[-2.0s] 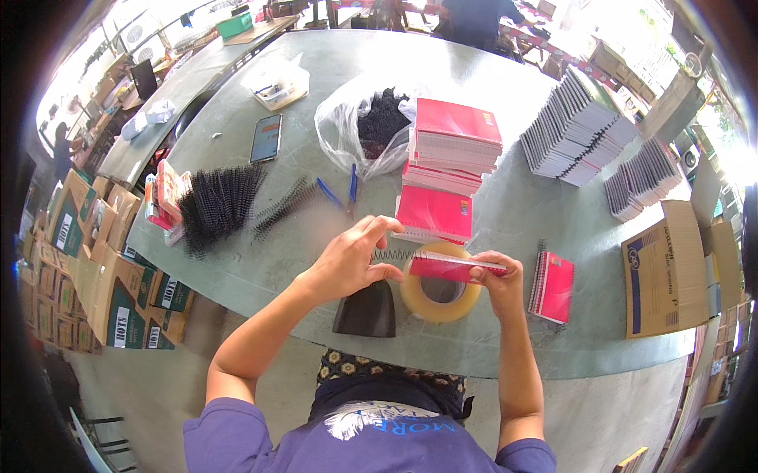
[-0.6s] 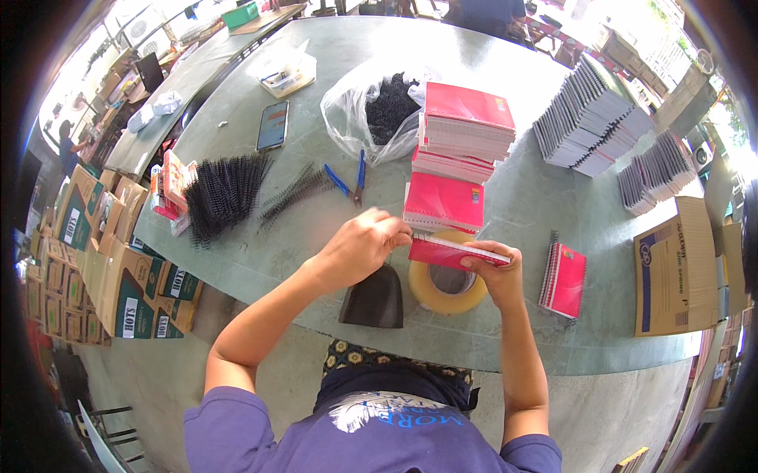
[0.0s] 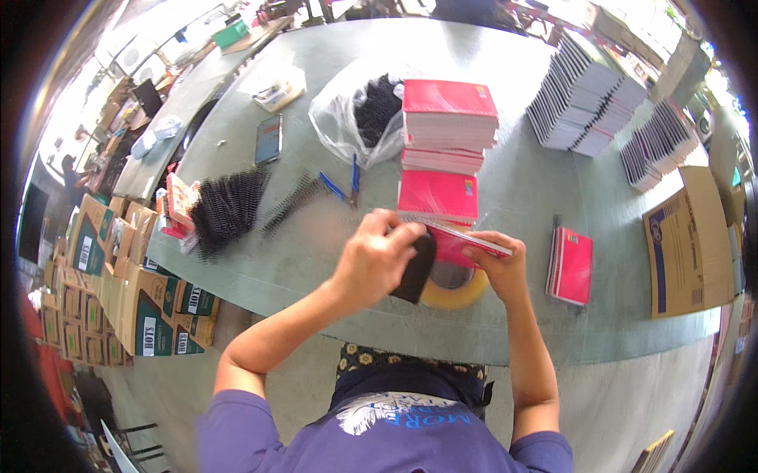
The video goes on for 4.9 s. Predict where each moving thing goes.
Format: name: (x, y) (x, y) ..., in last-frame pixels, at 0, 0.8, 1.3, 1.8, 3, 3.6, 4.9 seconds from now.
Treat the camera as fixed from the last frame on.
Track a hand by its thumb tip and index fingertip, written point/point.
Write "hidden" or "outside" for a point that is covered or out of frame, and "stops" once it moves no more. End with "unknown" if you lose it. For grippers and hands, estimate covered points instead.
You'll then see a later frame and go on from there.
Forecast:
red notebook: (459, 245) (461, 242) (461, 246) (460, 252) (458, 251) (463, 249) (479, 256)
black spiral binding coil: (411, 216) (413, 212) (417, 221) (438, 243) (455, 242) (469, 246) (484, 251)
dark rubber pad: (413, 268) (422, 292) (424, 308) (376, 303) (435, 256) (457, 258) (400, 306)
left hand: (411, 251)/(420, 230) (423, 272)/(429, 255) (424, 277)/(424, 258) (425, 249)/(433, 230) (416, 238)/(424, 220) (436, 231)/(442, 220) (474, 265)/(476, 245)

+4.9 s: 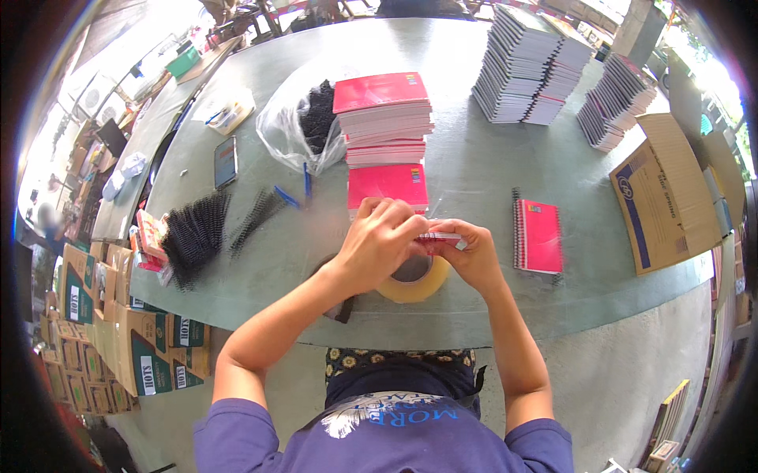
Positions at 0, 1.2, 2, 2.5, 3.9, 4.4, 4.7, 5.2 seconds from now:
red notebook: (429, 241) (423, 241) (433, 238) (436, 238) (487, 228) (542, 235) stops
black spiral binding coil: (434, 235) (428, 234) (431, 229) (435, 228) (483, 220) (522, 233) stops
red notebook: (387, 184) (387, 184) (387, 184) (387, 184) (387, 184) (387, 184) (387, 184) (406, 218)
left hand: (424, 250)/(422, 230) (408, 246)/(409, 223) (421, 238)/(418, 217) (437, 231)/(431, 214) (460, 228)/(469, 204) (363, 217)/(370, 207) (360, 221)/(366, 206) (375, 234)/(389, 212)
right hand: (427, 248)/(430, 232) (437, 240)/(436, 230) (444, 238)/(436, 226) (457, 237)/(451, 224) (527, 242)/(529, 227) (528, 273)/(533, 258) (527, 274)/(536, 256) (417, 226)/(415, 208)

